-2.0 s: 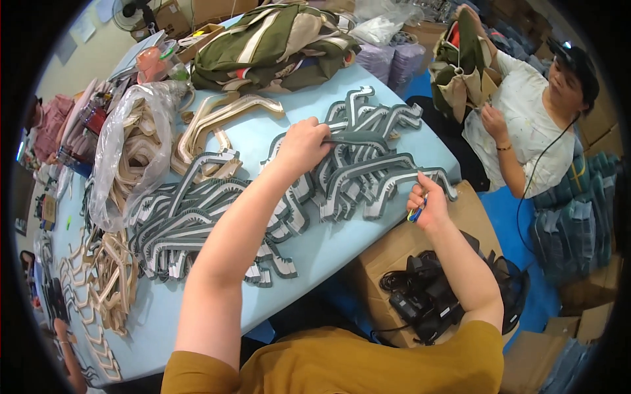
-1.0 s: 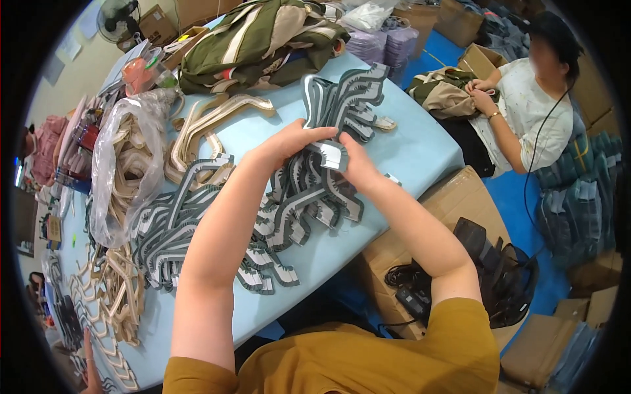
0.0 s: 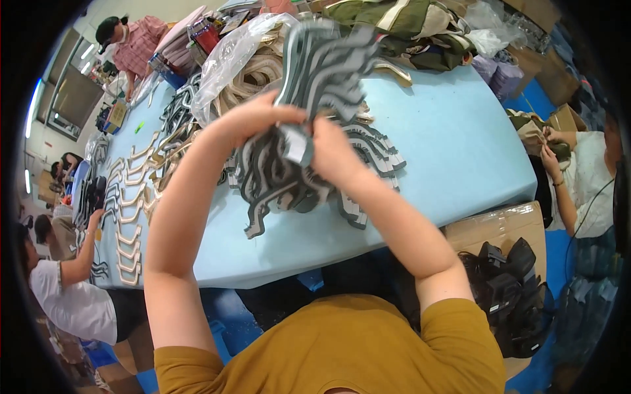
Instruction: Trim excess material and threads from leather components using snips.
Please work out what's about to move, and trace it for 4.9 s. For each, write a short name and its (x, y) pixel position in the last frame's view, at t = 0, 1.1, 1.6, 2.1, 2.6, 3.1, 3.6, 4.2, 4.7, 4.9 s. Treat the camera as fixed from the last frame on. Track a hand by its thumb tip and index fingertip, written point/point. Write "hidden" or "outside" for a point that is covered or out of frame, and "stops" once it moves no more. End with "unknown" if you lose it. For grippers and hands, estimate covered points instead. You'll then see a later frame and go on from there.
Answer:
blue-handled thread snips: hidden (320, 177) (279, 289) (272, 288) (265, 287) (268, 292) (270, 288) (259, 294) (260, 300) (260, 300)
bundle of dark green leather strips: (301, 123) (305, 151) stops
beige curved leather strip: hidden (285, 199) (262, 305) (249, 319) (253, 324) (258, 327) (260, 332) (248, 330) stops
left hand: (304, 113)/(301, 106) (273, 231)/(278, 222) (219, 280)/(239, 264) (227, 293)/(231, 286) (237, 295)/(241, 289) (248, 298)/(251, 293) (251, 306)/(256, 298) (234, 302)/(238, 296) stops
right hand: (291, 135)/(305, 129) (299, 161)/(286, 169) (265, 294)/(256, 293) (279, 295)/(281, 287) (274, 290)/(255, 277) (276, 293)/(261, 285) (279, 291)/(261, 281) (270, 295)/(251, 287) (269, 299)/(251, 292) (268, 298)/(255, 292)

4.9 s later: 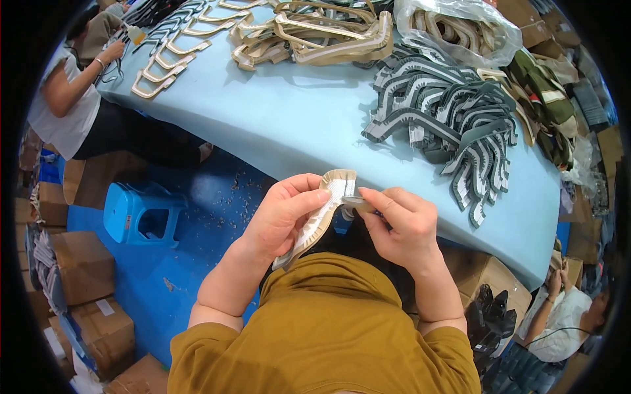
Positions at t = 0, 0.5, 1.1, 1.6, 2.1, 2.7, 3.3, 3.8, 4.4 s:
blue-handled thread snips: (362, 204) (412, 189) (373, 215) (375, 206) (370, 212) (368, 212) (380, 202) (361, 229) (406, 194)
beige curved leather strip: (309, 234) (251, 182) (325, 180) (296, 149) (299, 155) (300, 158) (340, 160) (333, 185) (351, 242)
left hand: (325, 189)/(334, 186) (315, 194)/(335, 183) (325, 197)/(335, 196) (333, 198)/(339, 197) (339, 204)/(345, 206) (340, 206)/(347, 208) (350, 231)/(348, 200) (344, 161)/(352, 147) (364, 213)/(370, 200)
right hand: (368, 208)/(369, 191) (389, 187)/(382, 195) (352, 218)/(351, 217) (372, 215)/(373, 192) (370, 220)/(371, 203) (371, 221)/(372, 206) (359, 202)/(360, 206) (355, 243)/(364, 217) (378, 196)/(380, 197)

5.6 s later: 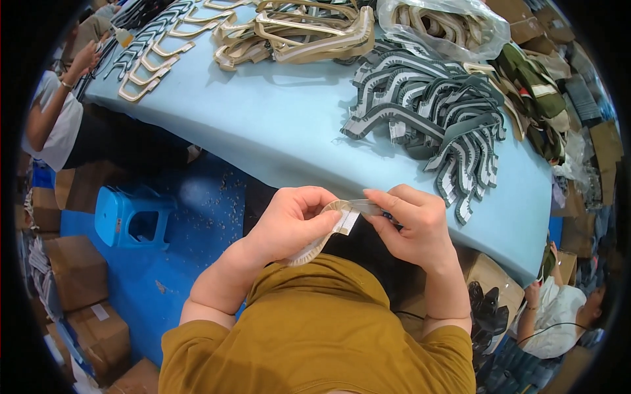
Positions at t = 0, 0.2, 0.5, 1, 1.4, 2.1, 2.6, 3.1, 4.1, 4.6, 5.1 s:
blue-handled thread snips: (371, 209) (396, 197) (363, 201) (358, 201) (362, 203) (381, 203) (378, 223) (375, 206) (378, 199) stops
beige curved leather strip: (308, 253) (307, 247) (311, 225) (316, 228) (321, 236) (313, 160) (311, 160) (304, 166) (300, 151) (303, 152) (312, 166)
left hand: (338, 215)/(343, 212) (333, 197)/(339, 197) (324, 177)/(332, 178) (325, 179)/(334, 177) (329, 185)/(336, 178) (323, 195)/(336, 195) (340, 193)/(343, 195) (342, 200)/(343, 203) (327, 169)/(335, 174) (329, 172)/(337, 176) (309, 164)/(316, 158)
right hand: (376, 216)/(374, 195) (386, 203)/(387, 183) (367, 205)/(370, 184) (365, 206)/(366, 184) (368, 209)/(369, 192) (362, 207)/(356, 210) (364, 225)/(371, 213) (382, 216)/(379, 191) (381, 211)/(384, 189) (379, 215)/(383, 193) (372, 211)/(384, 197)

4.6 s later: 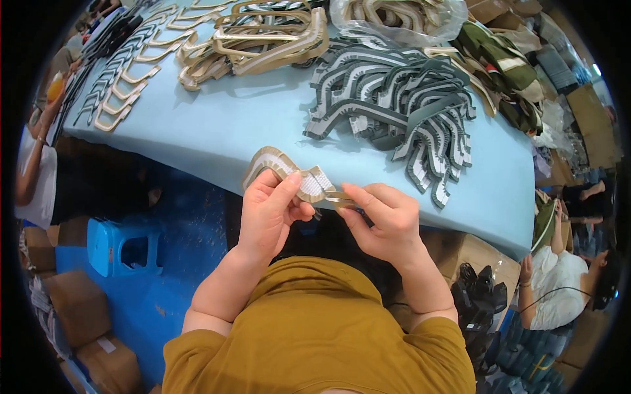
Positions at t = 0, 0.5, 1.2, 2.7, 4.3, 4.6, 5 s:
blue-handled thread snips: (345, 200) (348, 198) (330, 230) (370, 187) (389, 193) (436, 205) (424, 205)
beige curved leather strip: (266, 159) (278, 171) (210, 169) (130, 142) hidden hidden hidden
left hand: (294, 174)/(302, 177) (274, 169)/(281, 162) (200, 125)/(212, 103) (120, 131)/(115, 124) (159, 5)/outside (426, 94)/(416, 77) (437, 102)/(435, 91)
right hand: (349, 210)/(349, 188) (340, 206)/(350, 191) (327, 219)/(323, 212) (353, 190)/(355, 192) (373, 194)/(360, 199) (436, 188)/(425, 191) (425, 189)/(412, 194)

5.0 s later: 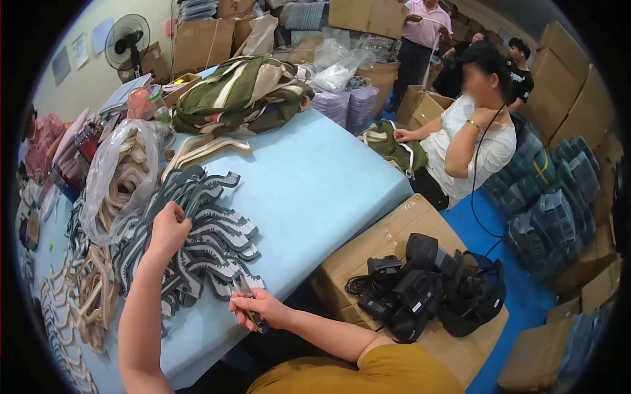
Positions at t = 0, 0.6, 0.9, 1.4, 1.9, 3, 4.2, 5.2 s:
blue-handled thread snips: (250, 305) (252, 311) (222, 300) (199, 344) hidden (204, 351) (210, 335) (174, 369)
dark green curved leather strip: hidden (125, 251) (172, 339) (197, 371) (196, 369) outside (225, 393) (188, 390)
left hand: (188, 222)/(180, 216) (132, 241)/(151, 234) (177, 339)/(191, 330) (183, 362)/(181, 352) (185, 348)/(191, 343) (196, 363)/(199, 353) (211, 369)/(215, 365) outside
right hand: (235, 298)/(234, 310) (236, 297)/(235, 305) (210, 302)/(200, 287) (186, 353)/(192, 354) (219, 316)/(221, 317) (218, 349)/(193, 344) (213, 350)/(210, 342) (170, 379)/(178, 378)

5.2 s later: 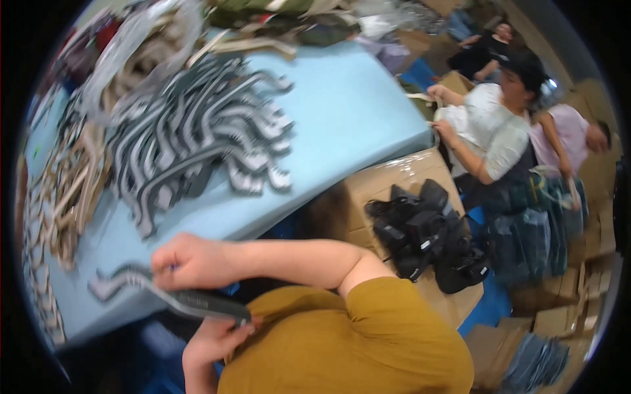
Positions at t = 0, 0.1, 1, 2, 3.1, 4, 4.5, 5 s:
blue-handled thread snips: (170, 268) (175, 267) (219, 260) (217, 254) (216, 258) (194, 258) (180, 260) (178, 271)
dark green curved leather strip: (177, 300) (163, 266) (131, 280) (132, 281) (148, 303) (140, 323) (175, 340) (213, 337)
left hand: (250, 327)/(253, 320) (232, 297)/(239, 293) (187, 267)/(201, 256) (182, 264)/(196, 252) (168, 272)/(176, 252) (158, 287)/(155, 270) (164, 286)/(135, 276) (165, 336)/(149, 316)
right hand: (161, 282)/(170, 282) (173, 248)/(167, 242) (234, 262)/(215, 249) (233, 254)/(216, 242) (222, 272)/(209, 260) (198, 268)/(188, 253) (164, 259)/(166, 256) (175, 284)/(177, 280)

